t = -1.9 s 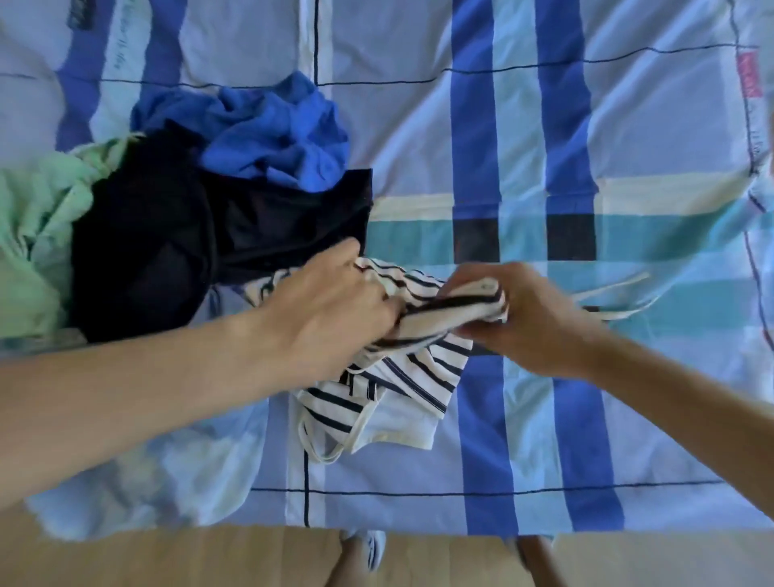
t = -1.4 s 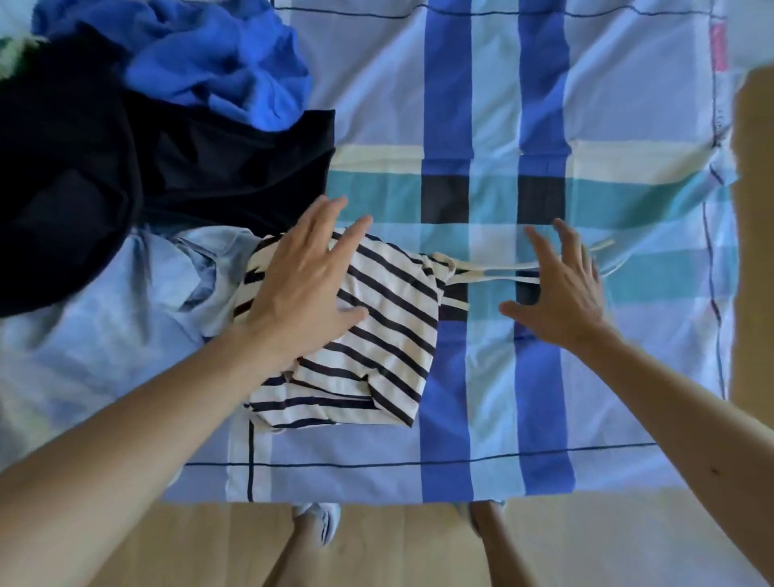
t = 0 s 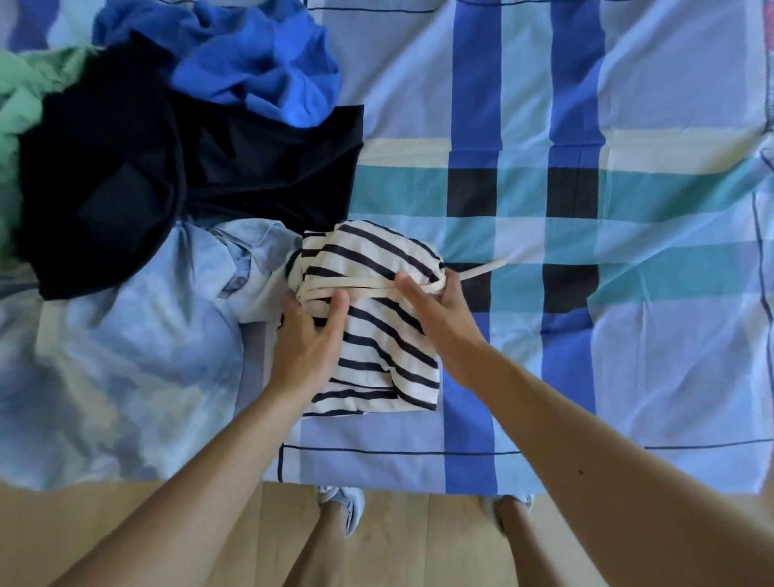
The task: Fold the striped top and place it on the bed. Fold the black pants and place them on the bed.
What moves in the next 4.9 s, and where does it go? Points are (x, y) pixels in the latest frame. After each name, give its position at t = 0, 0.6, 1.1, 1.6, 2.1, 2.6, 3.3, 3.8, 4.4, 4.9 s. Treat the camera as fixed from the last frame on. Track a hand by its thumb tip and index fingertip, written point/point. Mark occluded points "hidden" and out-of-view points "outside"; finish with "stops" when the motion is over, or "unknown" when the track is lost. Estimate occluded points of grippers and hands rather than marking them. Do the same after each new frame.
black and white striped top: (366, 321) (541, 370) (697, 359) (681, 355) (687, 308) (687, 308) (687, 308) (687, 308) (687, 308) hidden
black pants: (157, 169) (157, 169) (157, 169) (157, 169) (157, 169) (248, 167) outside hidden hidden hidden
left hand: (342, 287)/(315, 280) (544, 345)/(511, 322) (693, 329)/(633, 316) (668, 373)/(669, 310) (426, 281)/(393, 218) (66, 209)/(89, 180) unknown
right hand: (390, 275)/(414, 272) (569, 339)/(584, 314) (736, 316)/outside (709, 354)/(741, 313) (503, 262)/(541, 192) (210, 262)/(236, 154) unknown

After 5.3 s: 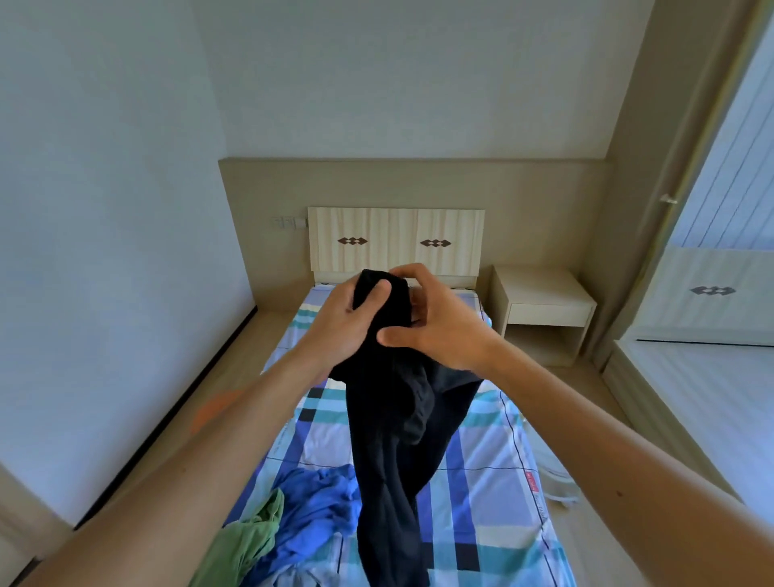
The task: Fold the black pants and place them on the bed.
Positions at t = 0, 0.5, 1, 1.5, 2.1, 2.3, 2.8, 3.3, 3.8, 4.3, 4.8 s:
black pants: (393, 418) (399, 398) (397, 351) (388, 361) (389, 379) (384, 373) (374, 342) (402, 358) (419, 383) (423, 268) (416, 337)
left hand: (386, 276)/(400, 284) (442, 308)/(416, 237) (337, 226)/(351, 226) (277, 247)/(299, 248) (321, 275)/(323, 262) (334, 268)/(341, 269) (382, 255)/(392, 221) (391, 270)/(398, 236) (388, 257)/(390, 254) (394, 120)/(399, 108) (370, 300)/(378, 289)
right hand: (377, 337)/(388, 275) (397, 259)/(405, 242) (429, 249)/(435, 238) (494, 251)/(476, 241) (494, 282)/(475, 256) (469, 275)/(471, 269) (412, 221)/(402, 211) (413, 274)/(411, 246) (448, 264)/(440, 243) (452, 119)/(451, 98) (430, 303)/(419, 285)

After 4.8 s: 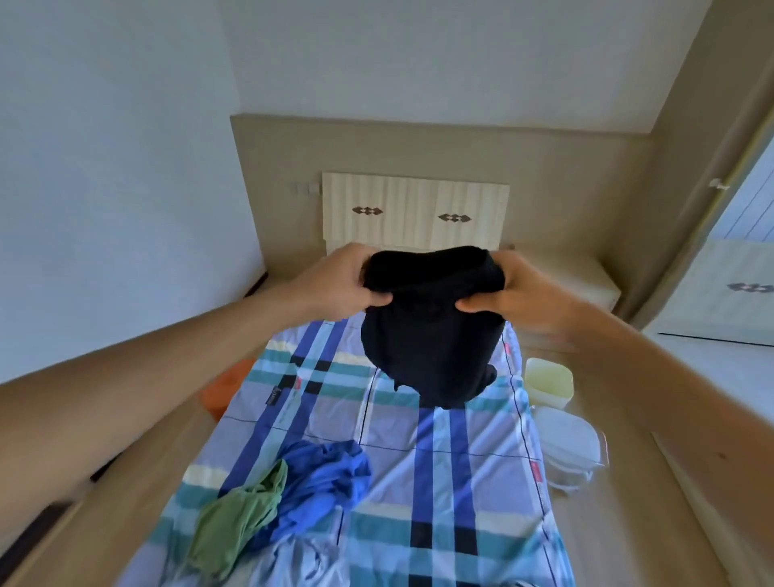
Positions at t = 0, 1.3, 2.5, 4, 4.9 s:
black pants: (432, 329) (414, 537) (412, 555) (476, 548) outside
left hand: (388, 300)/(398, 287) (398, 457)/(389, 435) outside (459, 553)/(449, 528) outside
right hand: (459, 311)/(447, 287) (434, 455)/(447, 429) outside (482, 552)/(487, 532) outside

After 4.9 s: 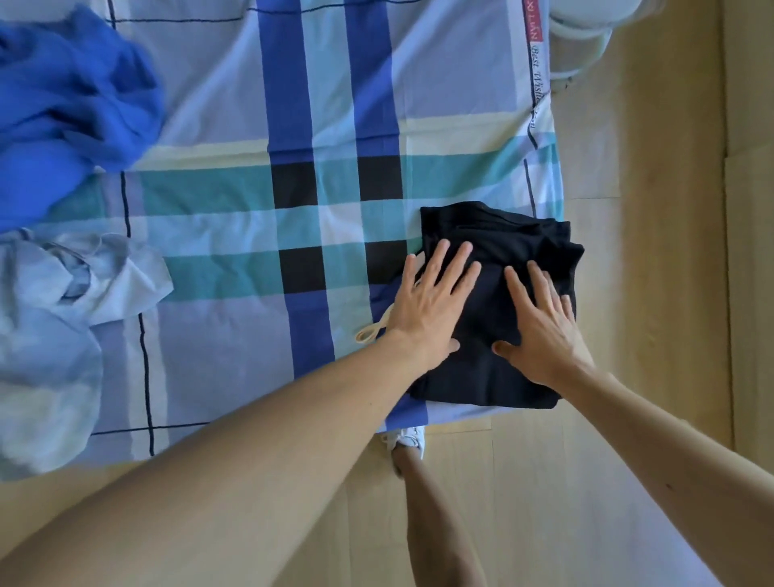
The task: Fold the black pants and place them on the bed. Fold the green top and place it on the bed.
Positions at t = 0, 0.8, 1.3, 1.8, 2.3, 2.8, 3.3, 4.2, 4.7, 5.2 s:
left hand: (457, 340)/(474, 257) (29, 337)/outside outside outside unknown
right hand: (492, 345)/(515, 267) (103, 268)/(75, 182) outside outside unknown

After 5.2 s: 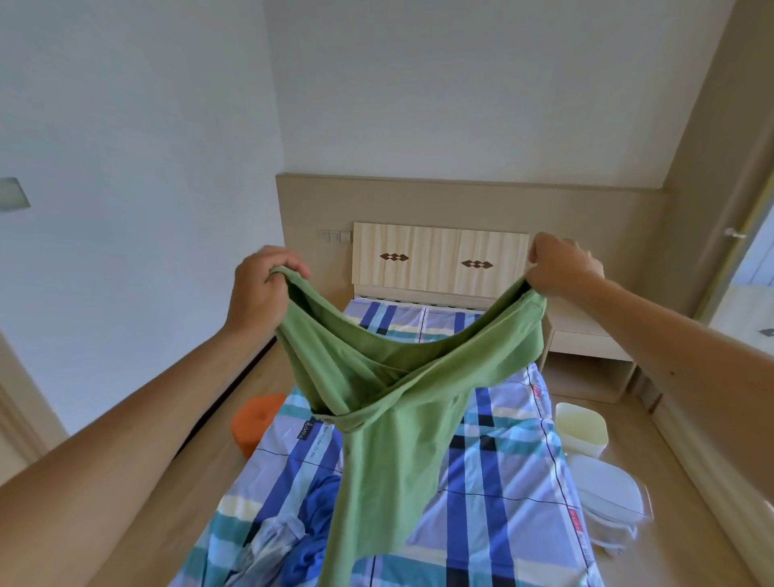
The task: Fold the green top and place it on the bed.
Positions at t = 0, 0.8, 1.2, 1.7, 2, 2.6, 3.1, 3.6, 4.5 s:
green top: (393, 399) (397, 424) (401, 418) (403, 433) (411, 416) (447, 430) (480, 386) (493, 418) outside
left hand: (272, 287)/(304, 282) (292, 290)/(288, 301) (321, 297)/(321, 303) (424, 294)/(413, 305) (396, 331)/(421, 305) (386, 343)/(404, 343) (471, 378)/(471, 356) (459, 417)/(457, 416) outside
right hand: (540, 273)/(533, 262) (534, 310)/(521, 302) (502, 305)/(502, 306) (422, 286)/(410, 283) (418, 317)/(429, 257) (454, 318)/(444, 319) (492, 345)/(479, 342) (516, 419)/(501, 407) outside

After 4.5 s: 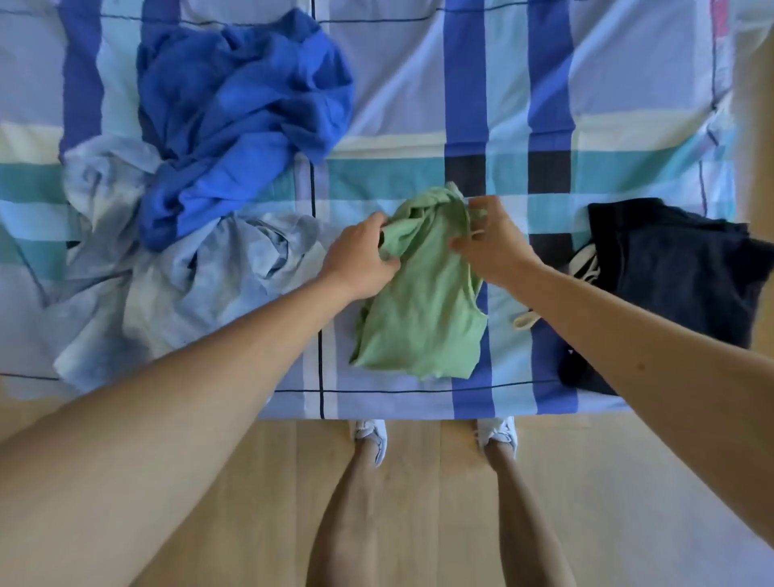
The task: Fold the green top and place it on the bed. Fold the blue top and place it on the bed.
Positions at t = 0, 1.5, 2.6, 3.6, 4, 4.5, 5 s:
green top: (423, 290) (710, 306) (647, 302) (647, 302) (647, 302) hidden hidden
blue top: (242, 121) (242, 121) (242, 121) (313, 162) (269, 45) hidden hidden
left hand: (397, 262)/(391, 235) (690, 322)/(713, 234) (251, 312)/(222, 257) (246, 308)/(229, 266) unknown
right hand: (450, 244)/(463, 211) (712, 350)/outside (399, 303)/(401, 232) (288, 208)/(312, 202) (39, 53)/outside unknown

